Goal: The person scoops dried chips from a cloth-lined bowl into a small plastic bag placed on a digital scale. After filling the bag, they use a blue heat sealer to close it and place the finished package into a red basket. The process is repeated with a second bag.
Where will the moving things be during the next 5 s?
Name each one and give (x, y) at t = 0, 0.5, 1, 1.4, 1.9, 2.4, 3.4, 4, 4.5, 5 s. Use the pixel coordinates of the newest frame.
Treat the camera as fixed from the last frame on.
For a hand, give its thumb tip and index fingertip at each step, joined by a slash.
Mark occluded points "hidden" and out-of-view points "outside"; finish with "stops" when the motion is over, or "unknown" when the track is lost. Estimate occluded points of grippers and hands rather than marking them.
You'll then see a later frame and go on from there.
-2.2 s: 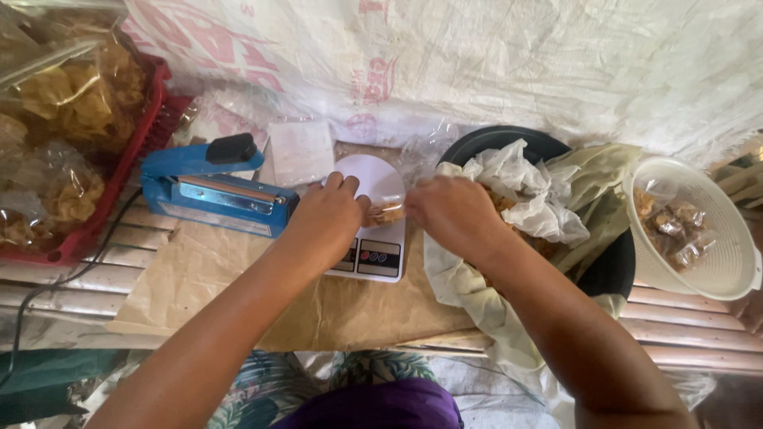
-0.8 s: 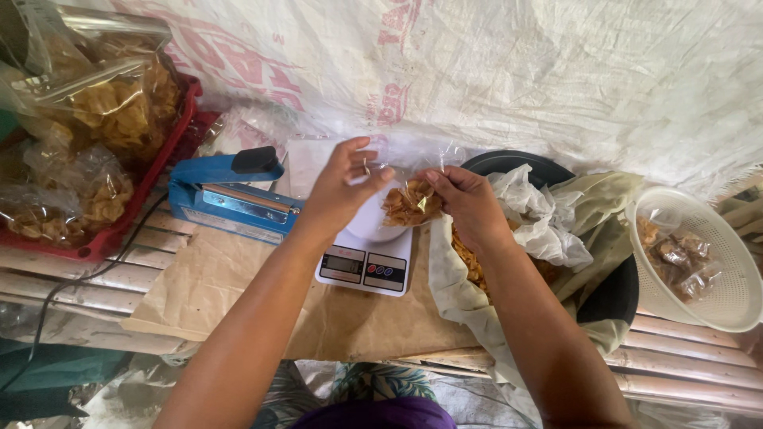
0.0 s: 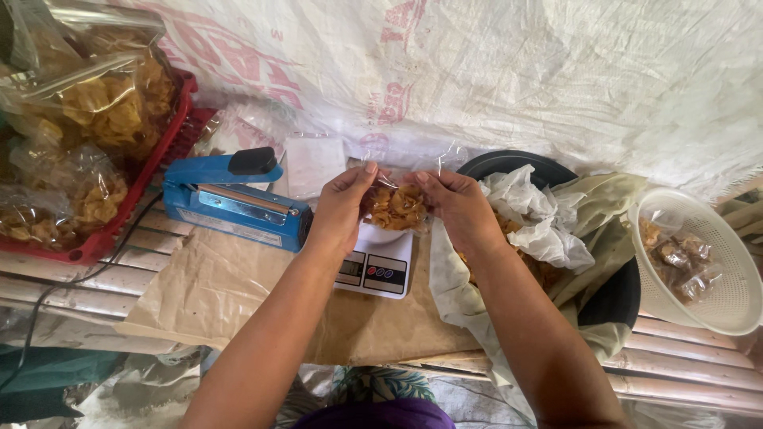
small clear bag of chips: (397, 203) (391, 204) (383, 208) (359, 213) (273, 190) (237, 193) (230, 190) (252, 192) (240, 172) (240, 172)
left hand: (371, 168)/(382, 176) (367, 175)/(374, 180) (352, 177)/(362, 179) (333, 173)/(344, 178) (246, 226)/(250, 217) (235, 220)/(228, 201) (230, 210)/(218, 195) (251, 214)/(224, 197) (248, 218)/(218, 199) (253, 223)/(205, 200)
right hand: (423, 175)/(410, 180) (415, 175)/(400, 180) (405, 174)/(389, 176) (386, 175)/(369, 175) (298, 156)/(293, 143) (263, 216)/(244, 207) (264, 238)/(234, 205) (313, 154)/(298, 134) (274, 206)/(256, 184) (272, 205)/(256, 183)

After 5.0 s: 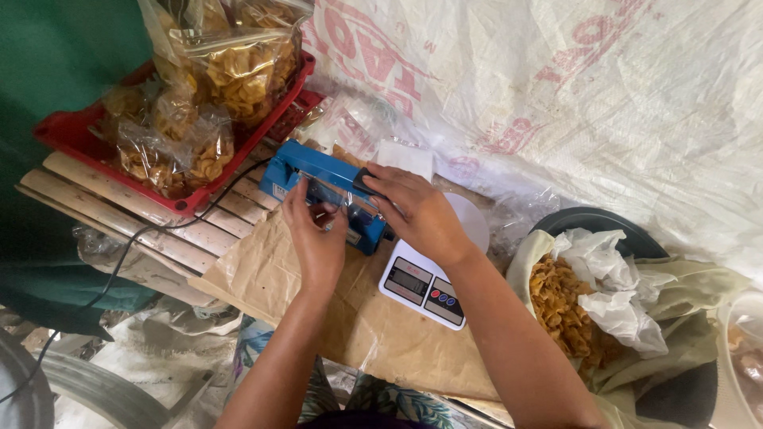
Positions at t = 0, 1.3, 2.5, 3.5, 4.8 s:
small clear bag of chips: (345, 161) (350, 162) (337, 182) (342, 166) (344, 165)
left hand: (340, 212)/(306, 179) (340, 199)/(323, 186) (336, 194)/(322, 179) (338, 208)/(310, 190) (331, 196)/(335, 208)
right hand: (375, 204)/(368, 179) (383, 207)/(372, 191) (374, 182)/(364, 158) (373, 216)/(362, 190) (372, 213)/(364, 191)

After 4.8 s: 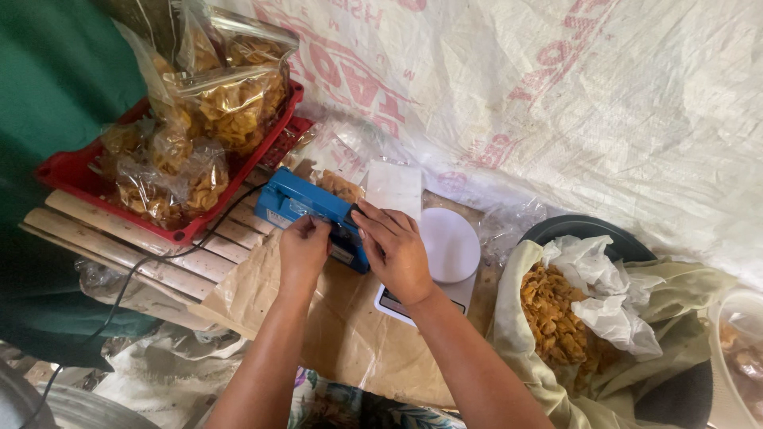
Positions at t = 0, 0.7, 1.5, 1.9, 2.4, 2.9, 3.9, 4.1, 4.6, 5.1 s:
small clear bag of chips: (337, 188) (347, 212) (440, 241) (447, 247) (449, 255) (443, 258) (60, 116) (116, 157) stops
left hand: (326, 219)/(330, 230) (335, 205)/(345, 215) (438, 227)/(410, 193) (452, 243)/(446, 229) (451, 237)/(447, 232) (444, 239)/(438, 238) (46, 103)/(11, 81) (100, 135)/(61, 109) (306, 227)/(303, 216) (389, 231)/(392, 227)
right hand: (364, 234)/(355, 214) (362, 215)/(368, 165) (474, 217)/(458, 222) (496, 227)/(481, 226) (459, 244)/(451, 232) (452, 246)/(443, 238) (455, 277)/(445, 262) (457, 278)/(447, 261) (437, 245)/(434, 235) (427, 236)/(413, 223)

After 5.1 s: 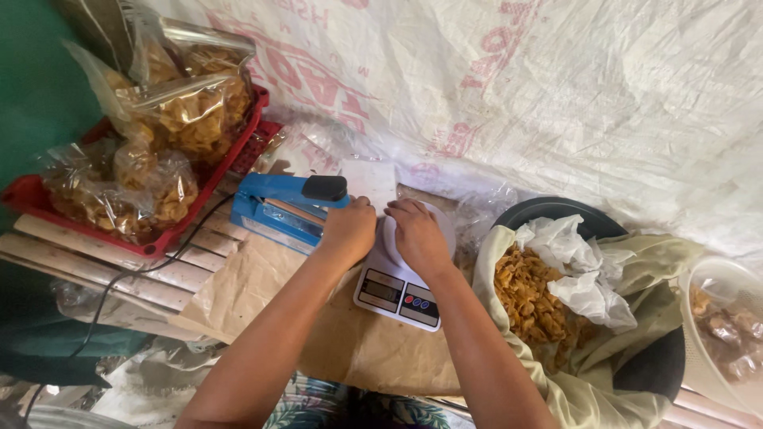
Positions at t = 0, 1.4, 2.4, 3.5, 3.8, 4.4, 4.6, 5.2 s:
small clear plastic bag: hidden (414, 200) (522, 223) (448, 270) (443, 284) (427, 282) (418, 278) (427, 285)
crumpled white paper: (582, 269) (582, 269) (582, 269) (581, 285) (545, 273) (639, 337) (627, 366) (602, 341)
left hand: (365, 224)/(368, 220) (403, 219)/(399, 211) (530, 258)/(511, 256) (440, 255)/(437, 249) (437, 267)/(438, 262) (419, 272)/(421, 267) (412, 271)/(414, 262) (420, 273)/(421, 264)
right hand: (400, 225)/(386, 214) (452, 192)/(450, 188) (538, 247)/(539, 235) (604, 283)/(614, 245) (536, 265)/(545, 235) (675, 330)/(664, 305) (604, 384)/(618, 374) (611, 332)/(621, 317)

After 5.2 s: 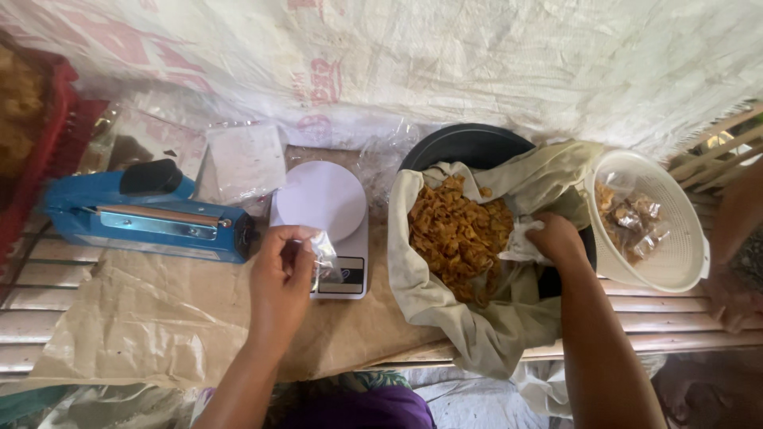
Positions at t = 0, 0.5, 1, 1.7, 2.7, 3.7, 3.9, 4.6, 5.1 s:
small clear plastic bag: (322, 255) (453, 238) (530, 229) (507, 213) (499, 208) hidden hidden (397, 191) (407, 190)
crumpled white paper: (522, 242) (527, 283) (549, 269) (533, 252) hidden hidden hidden hidden hidden
pale green cloth: (484, 260) (484, 260) (490, 272) (511, 268) (513, 269) (522, 254) (520, 239) (506, 256) (505, 252)
left hand: (310, 244)/(308, 234) (514, 236)/(551, 214) (542, 221)/(542, 222) (510, 201)/(539, 183) (502, 192)/(527, 168) (457, 179)/(467, 174) (451, 151)/(469, 143) (430, 152)/(441, 144) (404, 190)/(400, 140)
right hand: (527, 233)/(535, 216) (548, 271)/(547, 252) (571, 254)/(575, 243) (525, 231)/(524, 213) (640, 211)/(643, 209) (668, 159)/(663, 156) (654, 109)/(655, 96) (553, 188)/(544, 162) (507, 230)/(500, 218)

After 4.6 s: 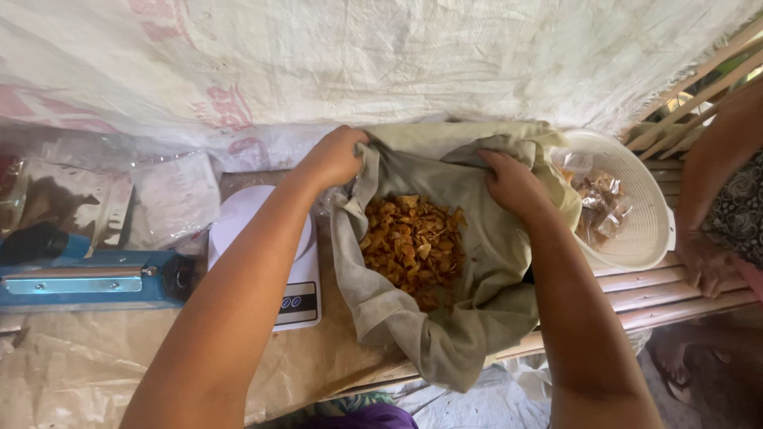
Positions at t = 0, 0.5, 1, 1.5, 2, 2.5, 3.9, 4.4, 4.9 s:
small clear plastic bag: (333, 199) (322, 203) (291, 232) (294, 238) (350, 224) (365, 223) (344, 238) (336, 236) (338, 236)
left hand: (359, 155)/(371, 144) (320, 203)/(306, 152) (317, 254)/(286, 206) (284, 241)/(276, 234) (337, 237)/(348, 210) (358, 244)/(370, 208) (346, 252)/(347, 213) (334, 249)/(343, 212) (344, 245)/(339, 212)
right hand: (490, 175)/(479, 149) (453, 223)/(446, 211) (382, 224)/(376, 209) (330, 218)/(335, 207) (424, 211)/(422, 193) (431, 211)/(431, 205) (437, 208)/(437, 203) (417, 216)/(418, 204) (387, 224)/(392, 212)

